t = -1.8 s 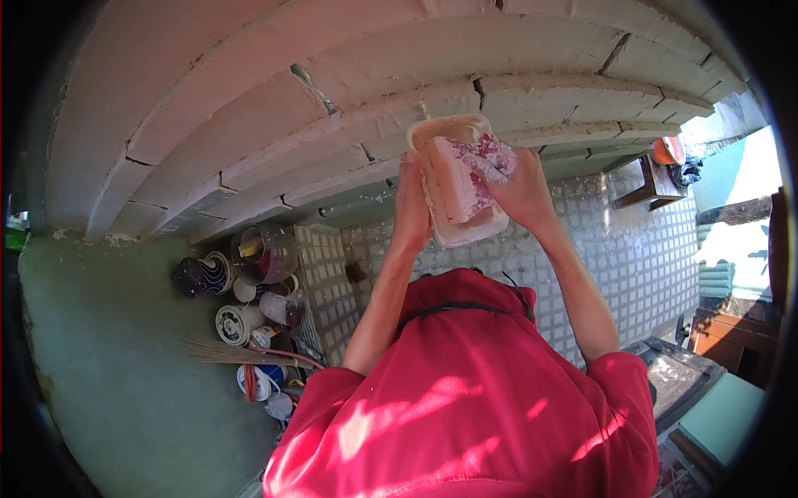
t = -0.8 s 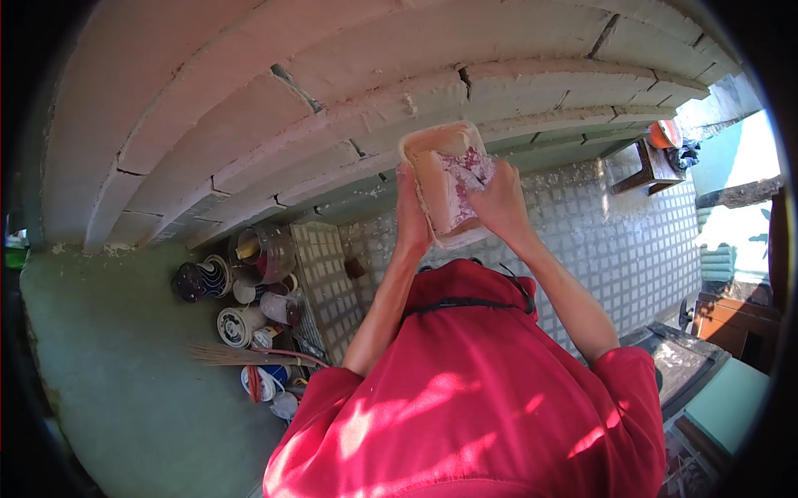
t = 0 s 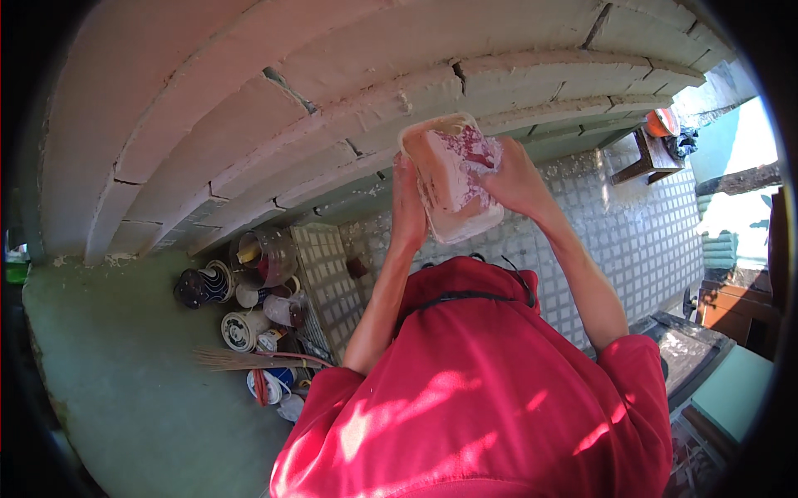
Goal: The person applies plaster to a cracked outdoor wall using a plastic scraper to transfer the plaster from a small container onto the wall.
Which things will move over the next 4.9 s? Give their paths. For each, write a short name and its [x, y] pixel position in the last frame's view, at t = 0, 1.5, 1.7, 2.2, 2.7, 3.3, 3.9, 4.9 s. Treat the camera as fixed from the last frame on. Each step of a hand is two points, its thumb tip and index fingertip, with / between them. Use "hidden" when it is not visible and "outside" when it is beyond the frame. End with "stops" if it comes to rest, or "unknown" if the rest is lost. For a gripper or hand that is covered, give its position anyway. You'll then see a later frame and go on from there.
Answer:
rectangular plastic plaster container: [450, 178] [421, 177] [411, 168] [407, 167] [412, 168] [438, 183] [493, 198] [523, 192]
plaster-covered red plastic scraper: [463, 163] [461, 165] [469, 147] [453, 180] [481, 177] [453, 187] [634, 160] hidden
left hand: [400, 160]/[419, 145] [367, 154]/[401, 140] [356, 151]/[379, 133] [361, 155]/[373, 138] [362, 160]/[375, 143] [379, 173]/[404, 150] [424, 156]/[461, 144] [461, 164]/[480, 148]
right hand: [475, 171]/[480, 153] [480, 174]/[468, 152] [483, 161]/[480, 137] [467, 189]/[455, 172] [482, 192]/[481, 182] [464, 202]/[464, 187] [656, 172]/[632, 133] unknown

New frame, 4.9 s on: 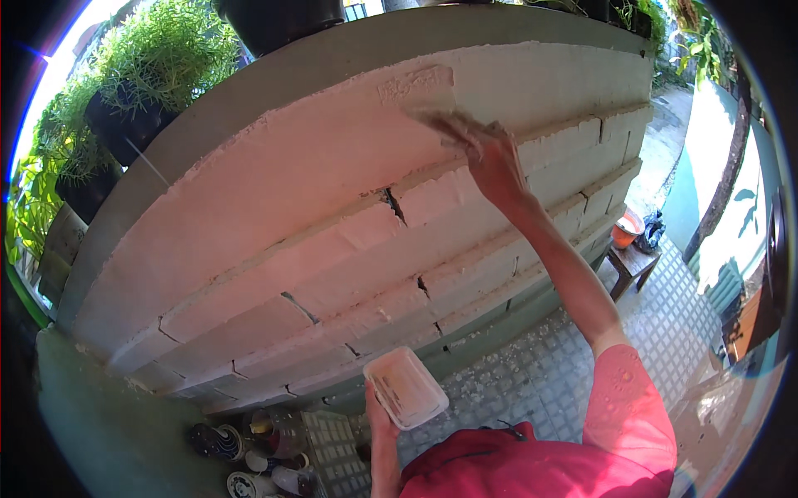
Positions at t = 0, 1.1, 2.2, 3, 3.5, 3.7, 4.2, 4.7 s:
rectangular plastic plaster container: [407, 388] [432, 384] [448, 406] [404, 403] [407, 397] [416, 397] [434, 398] [446, 385]
plaster-covered red plastic scraper: [446, 126] [437, 98] [511, 101] [364, 147] [483, 92] [412, 116] [449, 117] [473, 118]
left hand: [366, 381]/[384, 369] [395, 384]/[411, 371] [408, 405]/[423, 391] [365, 403]/[380, 389] [369, 397]/[385, 384] [376, 398]/[391, 385] [397, 398]/[410, 384] [410, 384]/[422, 373]
right hand: [469, 136]/[446, 111] [466, 126]/[440, 103] [519, 124]/[513, 106] [372, 164]/[377, 161] [477, 101]/[480, 99] [430, 123]/[434, 118] [465, 123]/[472, 124] [489, 136]/[481, 116]

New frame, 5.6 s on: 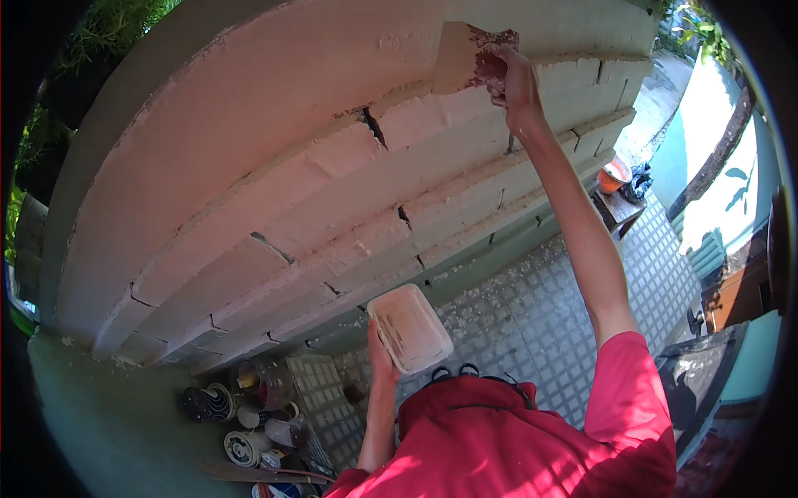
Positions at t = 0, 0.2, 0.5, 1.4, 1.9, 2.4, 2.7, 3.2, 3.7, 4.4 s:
rectangular plastic plaster container: [410, 329] [393, 343] [383, 348] [378, 374] [364, 372] [356, 349] [371, 343] [442, 295] [544, 250] [565, 270]
plaster-covered red plastic scraper: [471, 59] [446, 103] [388, 102] [405, 54] [390, 52] [391, 43] [486, 23] outside [560, 13] outside
left hand: [369, 322]/[388, 310] [353, 334]/[373, 322] [342, 342]/[361, 330] [335, 368]/[354, 353] [320, 367]/[338, 352] [316, 344]/[334, 330] [327, 339]/[345, 325] [400, 294]/[410, 281] [517, 248]/[516, 243] [541, 274]/[538, 261]
right hand: [490, 54]/[478, 63] [455, 86]/[443, 89] [391, 78]/[385, 81] [417, 58]/[412, 70] [386, 62]/[407, 60] [408, 44]/[428, 39] [487, 32]/[501, 34] outside [566, 26]/[562, 18] [583, 7]/[577, 2]

